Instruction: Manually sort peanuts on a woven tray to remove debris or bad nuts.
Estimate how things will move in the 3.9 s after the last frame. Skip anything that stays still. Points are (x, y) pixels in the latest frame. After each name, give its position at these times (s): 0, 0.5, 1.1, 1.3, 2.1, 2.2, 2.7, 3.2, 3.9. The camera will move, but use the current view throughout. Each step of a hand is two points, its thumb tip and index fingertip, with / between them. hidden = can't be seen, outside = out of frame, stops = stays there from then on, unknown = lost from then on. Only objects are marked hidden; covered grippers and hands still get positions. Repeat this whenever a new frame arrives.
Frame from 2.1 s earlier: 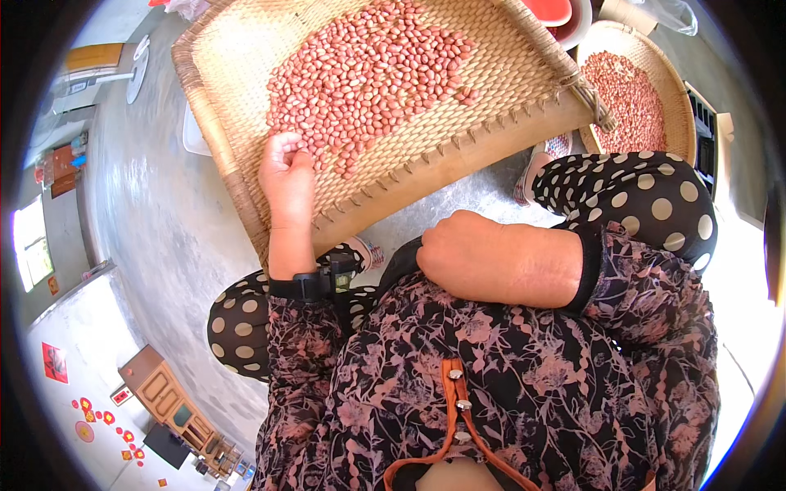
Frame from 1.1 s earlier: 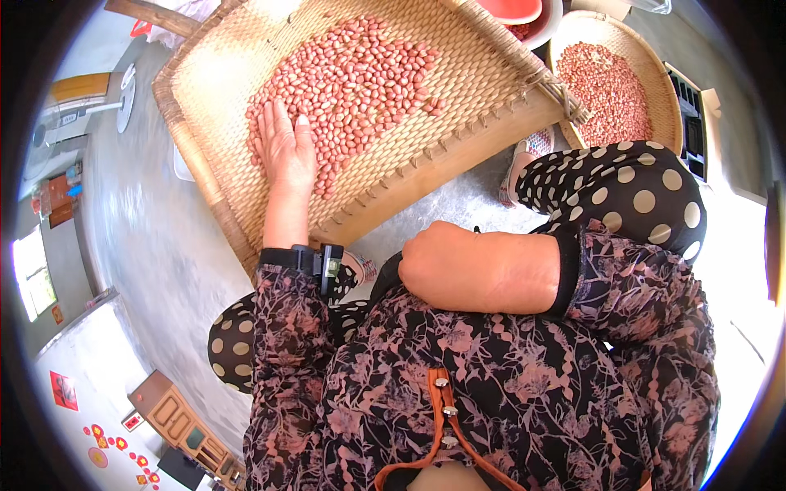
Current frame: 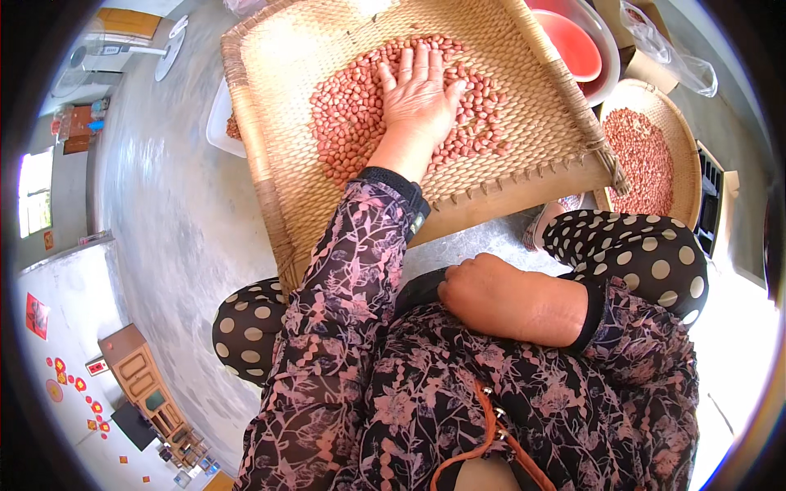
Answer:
left hand: (461, 81)/(433, 47) (362, 90)/(331, 70) (369, 112)/(330, 92) (384, 100)/(343, 78) (516, 102)/(489, 60) (515, 103)/(488, 62) (464, 109)/(429, 72) (393, 102)/(358, 81) (387, 150)/(351, 123)

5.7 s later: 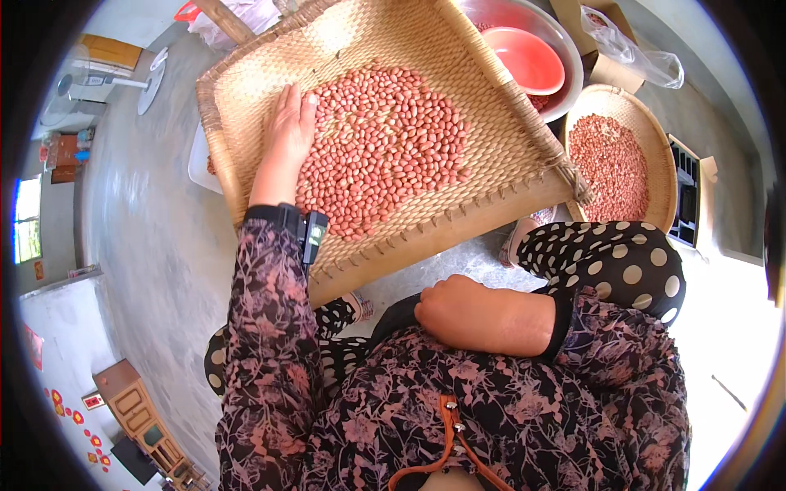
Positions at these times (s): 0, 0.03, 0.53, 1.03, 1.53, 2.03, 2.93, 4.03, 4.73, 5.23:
left hand: (309, 101)/(295, 83) (313, 95)/(298, 79) (390, 84)/(378, 58) (460, 113)/(438, 78) (413, 117)/(394, 85) (331, 116)/(300, 99) (401, 145)/(372, 108) (399, 91)/(370, 63) (370, 146)/(337, 114) (379, 148)/(342, 117)
right hand: (440, 326)/(442, 319) (441, 326)/(442, 318) (441, 324)/(446, 320) (439, 326)/(444, 321) (439, 329)/(443, 322) (437, 327)/(442, 322) (436, 335)/(442, 327) (428, 326)/(433, 320) (421, 329)/(428, 324) (422, 335)/(425, 328)

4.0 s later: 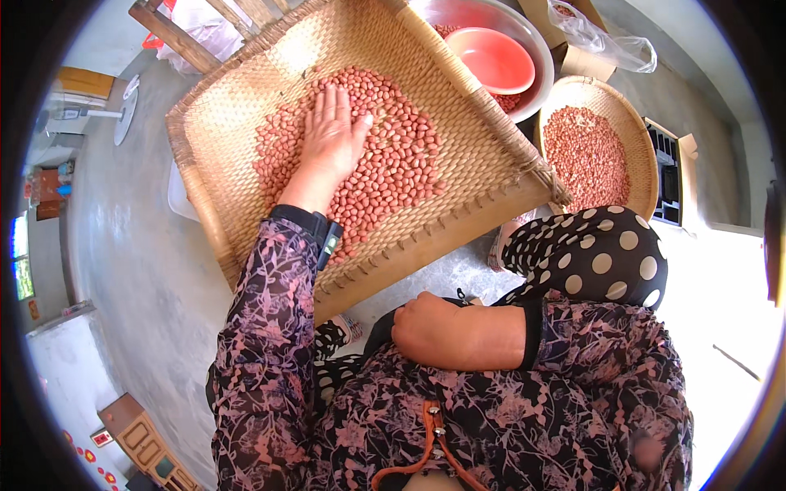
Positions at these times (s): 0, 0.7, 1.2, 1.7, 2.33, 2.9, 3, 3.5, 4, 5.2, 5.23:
left hand: (368, 114)/(338, 86) (345, 173)/(310, 143) (354, 174)/(314, 145) (418, 137)/(385, 100) (357, 160)/(321, 132) (417, 155)/(385, 117) (389, 148)/(350, 116) (378, 151)/(345, 117) (364, 95)/(333, 73) (372, 71)/(354, 56) (375, 74)/(356, 58)

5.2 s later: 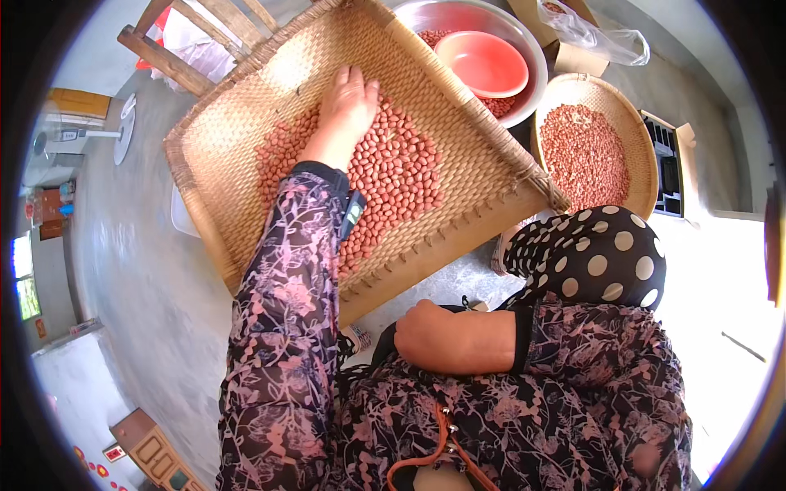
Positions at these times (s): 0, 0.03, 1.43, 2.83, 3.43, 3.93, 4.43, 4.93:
pile of red shelled peanuts: (356, 172) (355, 173) (350, 173) (360, 167) (355, 174) (354, 171) (353, 173) (356, 189)
left hand: (373, 81)/(354, 65) (376, 83)/(356, 67) (287, 128)/(273, 114) (398, 100)/(365, 73) (383, 147)/(344, 118) (393, 128)/(355, 103) (414, 128)/(378, 100) (394, 272)/(360, 237)
right hand: (421, 353)/(428, 347) (420, 351)/(425, 347) (426, 357)/(432, 352) (432, 359)/(427, 351) (397, 359)/(397, 352) (426, 355)/(430, 351) (424, 357)/(430, 354) (430, 366)/(435, 360)

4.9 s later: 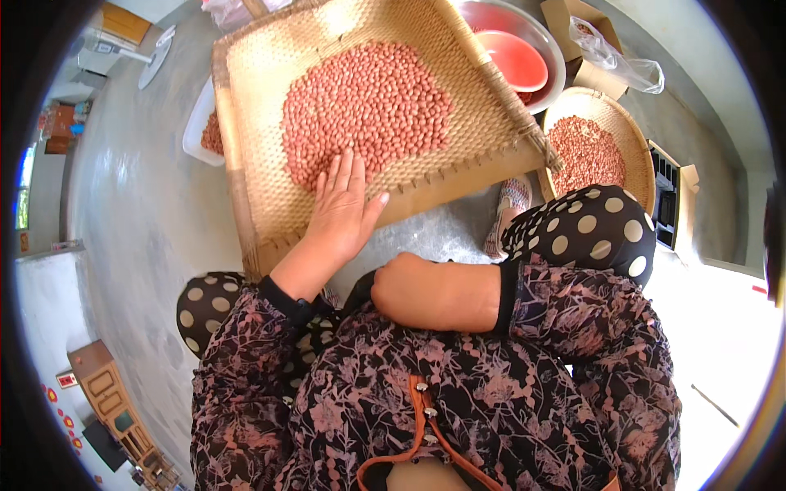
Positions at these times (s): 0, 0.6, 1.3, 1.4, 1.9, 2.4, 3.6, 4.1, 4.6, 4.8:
left hand: (380, 198)/(355, 159) (407, 186)/(402, 140) (381, 163)/(368, 122) (353, 138)/(337, 104) (359, 142)/(340, 106) (347, 151)/(322, 119) (432, 142)/(424, 102) (462, 125)/(454, 87) (401, 124)/(385, 89) (329, 146)/(308, 113)

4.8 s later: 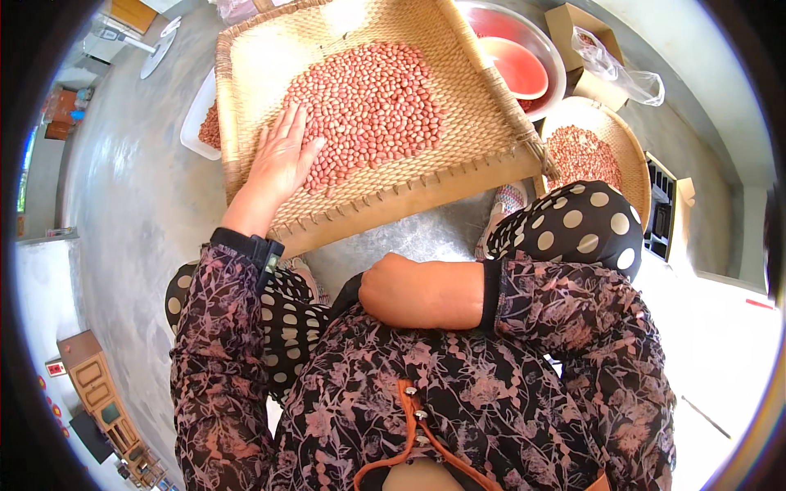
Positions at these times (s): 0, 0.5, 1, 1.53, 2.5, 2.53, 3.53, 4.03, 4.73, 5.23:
left hand: (321, 140)/(303, 107) (320, 159)/(306, 121) (348, 199)/(355, 202) (339, 208)/(342, 208) (329, 185)/(312, 143) (329, 184)/(311, 143) (276, 163)/(279, 156) (294, 151)/(306, 141) (352, 157)/(359, 121) (374, 171)/(380, 130)
right hand: (384, 303)/(389, 299) (383, 309)/(388, 304) (397, 311)/(401, 305) (384, 309)/(385, 302) (372, 162)/(375, 113) (374, 157)/(380, 108) (368, 315)/(369, 300) (374, 298)/(376, 297) stops

